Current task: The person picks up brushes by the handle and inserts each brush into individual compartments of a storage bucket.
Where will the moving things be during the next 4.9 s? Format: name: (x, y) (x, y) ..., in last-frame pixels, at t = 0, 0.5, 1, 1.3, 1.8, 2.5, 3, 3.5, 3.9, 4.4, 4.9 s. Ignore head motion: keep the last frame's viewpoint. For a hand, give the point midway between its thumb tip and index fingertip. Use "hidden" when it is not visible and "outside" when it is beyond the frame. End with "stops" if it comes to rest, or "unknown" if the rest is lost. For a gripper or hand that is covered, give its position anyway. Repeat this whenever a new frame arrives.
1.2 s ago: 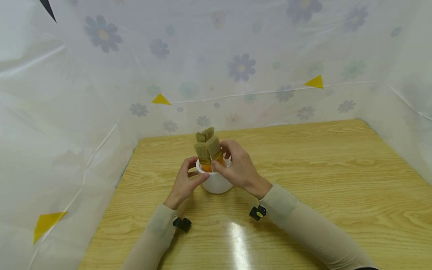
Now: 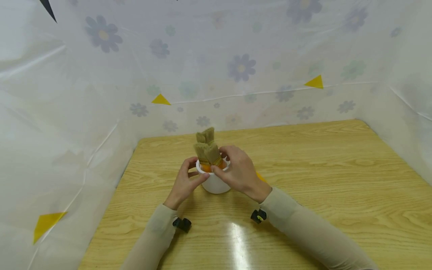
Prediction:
orange-handled paintbrush: (216, 160) (215, 160) (206, 163) stops
right hand: (217, 160) (218, 161) (226, 158) (232, 155) (240, 151) (245, 149) (248, 149) stops

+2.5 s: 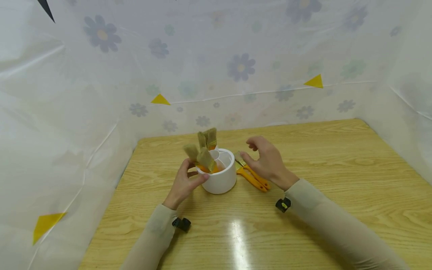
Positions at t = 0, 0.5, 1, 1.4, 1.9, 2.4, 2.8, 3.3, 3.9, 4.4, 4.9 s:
right hand: (245, 149) (248, 149) (249, 150) (250, 150) (250, 150) (249, 151) (248, 154) (247, 158) (248, 164) (249, 167) (252, 167)

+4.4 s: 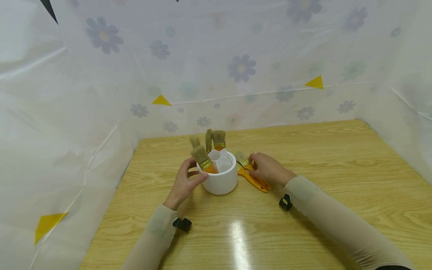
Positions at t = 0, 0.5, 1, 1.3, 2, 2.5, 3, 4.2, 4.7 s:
orange-handled paintbrush: (250, 167) (251, 166) (252, 166) (252, 165) (253, 164) (252, 164) (252, 164) (253, 161) (254, 157)
right hand: (250, 167) (253, 168) (255, 168) (253, 166) (254, 165) (251, 164) (251, 164) (253, 161) (253, 157)

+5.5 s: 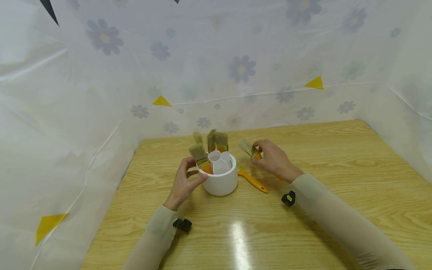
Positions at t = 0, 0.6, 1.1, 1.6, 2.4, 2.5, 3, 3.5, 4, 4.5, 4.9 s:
orange-handled paintbrush: (257, 154) (259, 153) (261, 154) (263, 155) (261, 155) (260, 154) (257, 154) (253, 154) (249, 152) (244, 152) (241, 151)
right hand: (254, 153) (256, 151) (258, 152) (259, 153) (257, 152) (256, 151) (253, 151) (250, 151) (245, 149) (240, 149) (237, 148)

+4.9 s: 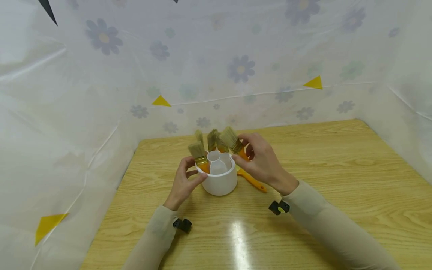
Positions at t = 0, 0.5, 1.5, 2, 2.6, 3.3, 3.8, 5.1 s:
orange-handled paintbrush: (240, 151) (235, 151) (223, 147) (219, 144) (216, 141) (211, 141) (211, 144) (212, 157)
right hand: (237, 148) (232, 148) (220, 145) (216, 142) (213, 140) (209, 141) (208, 144) (210, 153)

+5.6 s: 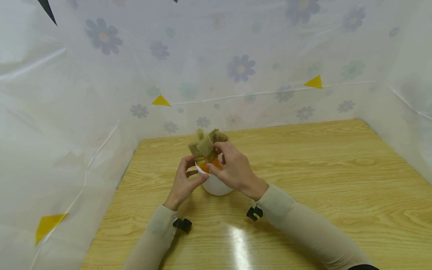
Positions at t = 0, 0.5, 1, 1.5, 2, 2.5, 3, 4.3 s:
right hand: (212, 156) (213, 159) (214, 162) (214, 162) (214, 164) (217, 166) (227, 165) (246, 150)

